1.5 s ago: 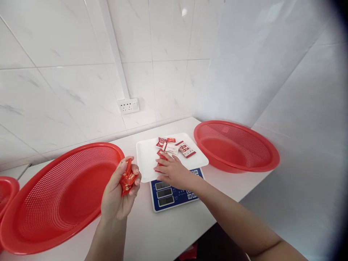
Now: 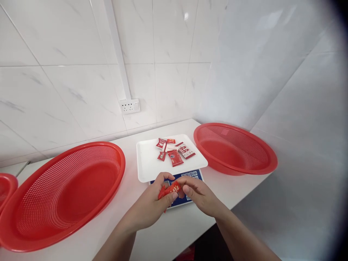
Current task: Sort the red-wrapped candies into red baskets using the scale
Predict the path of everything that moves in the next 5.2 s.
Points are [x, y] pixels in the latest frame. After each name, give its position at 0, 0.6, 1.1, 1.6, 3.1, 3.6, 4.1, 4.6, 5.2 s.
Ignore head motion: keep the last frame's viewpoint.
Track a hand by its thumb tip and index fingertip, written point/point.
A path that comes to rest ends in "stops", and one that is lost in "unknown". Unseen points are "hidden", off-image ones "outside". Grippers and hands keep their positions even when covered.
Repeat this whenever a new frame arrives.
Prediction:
bunch of small orange-red candies: [165, 192] [150, 182] [143, 175] [141, 176] [139, 176] [139, 177] [148, 178] [139, 175] [140, 176]
small orange-red candy: [175, 187] [186, 160] [186, 151] [178, 142] [172, 141] [172, 140] [152, 169] hidden hidden
left hand: [176, 190]/[176, 183] [158, 168]/[156, 164] [146, 165]/[144, 159] [144, 164]/[143, 157] [141, 164]/[140, 157] [141, 163]/[141, 157] [151, 164]/[154, 165] [138, 160]/[141, 164] [138, 161]/[143, 163]
right hand: [181, 185]/[174, 190] [189, 162]/[188, 162] [188, 153]/[188, 152] [182, 143]/[181, 142] [177, 139]/[175, 141] [178, 138]/[177, 141] [156, 168]/[156, 169] [175, 147]/[175, 149] [178, 143]/[176, 144]

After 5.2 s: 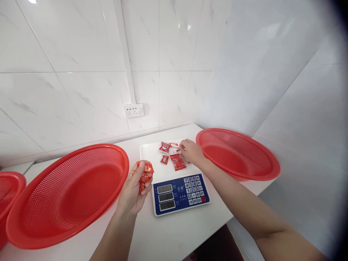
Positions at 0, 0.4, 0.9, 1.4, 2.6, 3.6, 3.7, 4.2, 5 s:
right hand: [181, 147]/[179, 148] [177, 152]/[174, 153] [179, 153]/[176, 153] [176, 170]/[174, 162] [181, 159]/[177, 157] [167, 155]/[166, 152] [167, 156]/[168, 155] [161, 153]/[160, 147] [160, 153]/[159, 153]

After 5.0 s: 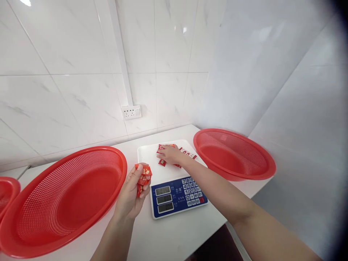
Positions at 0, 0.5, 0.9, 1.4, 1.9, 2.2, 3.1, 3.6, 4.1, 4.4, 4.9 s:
bunch of small orange-red candies: [144, 178] [143, 178] [144, 178] [149, 180] [190, 248] [159, 207] hidden hidden [180, 154] [206, 189] [198, 203]
red pouch with white circle logo: [160, 149] [163, 150] [163, 150] [163, 150] [163, 150] [163, 150] [163, 150] [162, 151] [190, 152] [220, 190] [212, 201]
small orange-red candy: hidden hidden hidden hidden [197, 244] [200, 211] [246, 193] [248, 194] [244, 190] [238, 187] [232, 197]
left hand: [142, 164]/[148, 167] [141, 164]/[146, 167] [144, 165]/[148, 168] [155, 175]/[156, 178] [193, 246]/[203, 252] [173, 197]/[179, 194] [166, 161]/[166, 161] [162, 150]/[158, 148] [188, 153]/[186, 158] [226, 197]/[213, 191] [215, 204]/[213, 207]
right hand: [158, 155]/[157, 155] [189, 156]/[185, 155] [188, 157]/[185, 156] [194, 191]/[188, 195] [191, 245]/[173, 226] [199, 208]/[190, 213] [239, 188]/[236, 195] [241, 187]/[238, 195] [234, 184]/[226, 189] [224, 184]/[227, 195] [216, 193]/[221, 203]

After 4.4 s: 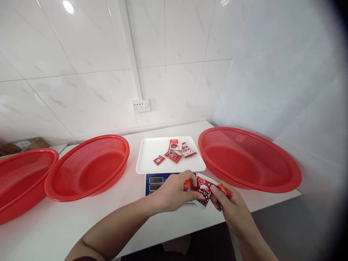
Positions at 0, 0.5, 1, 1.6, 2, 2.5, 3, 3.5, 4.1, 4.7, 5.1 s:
bunch of small orange-red candies: [188, 186] [175, 196] [146, 191] [117, 201] [115, 201] [122, 198] [143, 214] [154, 214] [131, 203] stops
red pouch with white circle logo: [204, 190] [190, 197] [158, 191] [129, 194] [126, 194] [133, 193] [158, 214] [170, 212] [145, 198] stops
small white packet with red picture: [174, 146] [174, 146] [174, 146] [173, 147] [165, 141] [159, 145] stops
small orange-red candy: [225, 191] [211, 198] [192, 175] [182, 155] [178, 146] [174, 138] hidden hidden hidden [171, 142] [170, 144]
left hand: [204, 197]/[195, 189] [190, 200]/[190, 203] [157, 188]/[162, 192] [129, 193]/[133, 194] [127, 193]/[129, 200] [133, 192]/[137, 195] [156, 216]/[159, 217] [167, 217]/[171, 219] [143, 199]/[144, 205] stops
right hand: [210, 185]/[212, 196] [195, 191]/[200, 202] [182, 172]/[182, 178] [175, 149]/[179, 148] [169, 142]/[171, 141] [174, 141]/[174, 139] [167, 208]/[167, 207] [169, 208]/[173, 219] [170, 147]/[173, 149] [169, 145]/[172, 147] [172, 143]/[172, 146]

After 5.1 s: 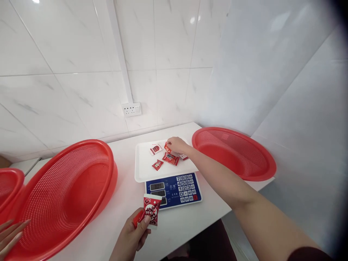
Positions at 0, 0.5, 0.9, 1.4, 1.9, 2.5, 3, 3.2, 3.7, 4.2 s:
bunch of small orange-red candies: [138, 217] [143, 214] [144, 215] [145, 216] [145, 216] [153, 213] [146, 227] [149, 227] [141, 203] hidden
red pouch with white circle logo: [152, 210] [157, 208] [158, 210] [159, 210] [159, 210] [170, 200] [182, 161] [182, 161] [187, 162] [212, 180]
left hand: [151, 212]/[152, 218] [157, 210]/[156, 220] [158, 211]/[158, 220] [159, 211]/[159, 216] [159, 212]/[159, 218] [165, 209]/[165, 216] [150, 204]/[157, 213] [154, 206]/[158, 210] [152, 194]/[154, 201] [161, 162]/[156, 156]
right hand: [168, 146]/[169, 148] [180, 154]/[181, 153] [184, 157]/[180, 144] [187, 148]/[184, 142] [188, 148]/[185, 141] [172, 199]/[177, 199] [184, 161]/[186, 163] [184, 158]/[184, 158] [189, 160]/[187, 159] [216, 179]/[212, 180]

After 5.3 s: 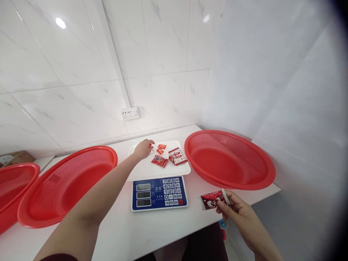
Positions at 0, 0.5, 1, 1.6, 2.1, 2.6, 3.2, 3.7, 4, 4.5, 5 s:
bunch of small orange-red candies: hidden hidden hidden hidden hidden hidden [137, 209] [107, 209] [102, 211] [117, 215] [127, 216]
red pouch with white circle logo: [214, 200] [205, 197] [204, 198] [206, 199] [203, 200] [202, 203] [151, 205] [121, 202] [117, 203] [133, 208] [143, 211]
small red candy packet: hidden [171, 162] [171, 162] [171, 162] [171, 160] [163, 162] [165, 156] stops
small white packet with red picture: [151, 147] hidden hidden hidden [147, 158] stops
left hand: [155, 147]/[154, 144] [155, 155]/[155, 153] [160, 154]/[158, 152] [164, 149]/[163, 145] [174, 163]/[170, 159] [170, 166]/[169, 170] [146, 206]/[149, 208] [114, 203]/[118, 205] [110, 205]/[115, 206] [127, 210]/[130, 210] [137, 214]/[139, 211]
right hand: [216, 198]/[213, 196] [208, 196]/[205, 195] [207, 197]/[204, 196] [208, 196]/[204, 195] [206, 198]/[202, 196] [204, 202]/[201, 200] [168, 189]/[168, 189] [171, 165]/[170, 157] [175, 174]/[175, 165] [240, 222]/[236, 207] [242, 234]/[237, 218]

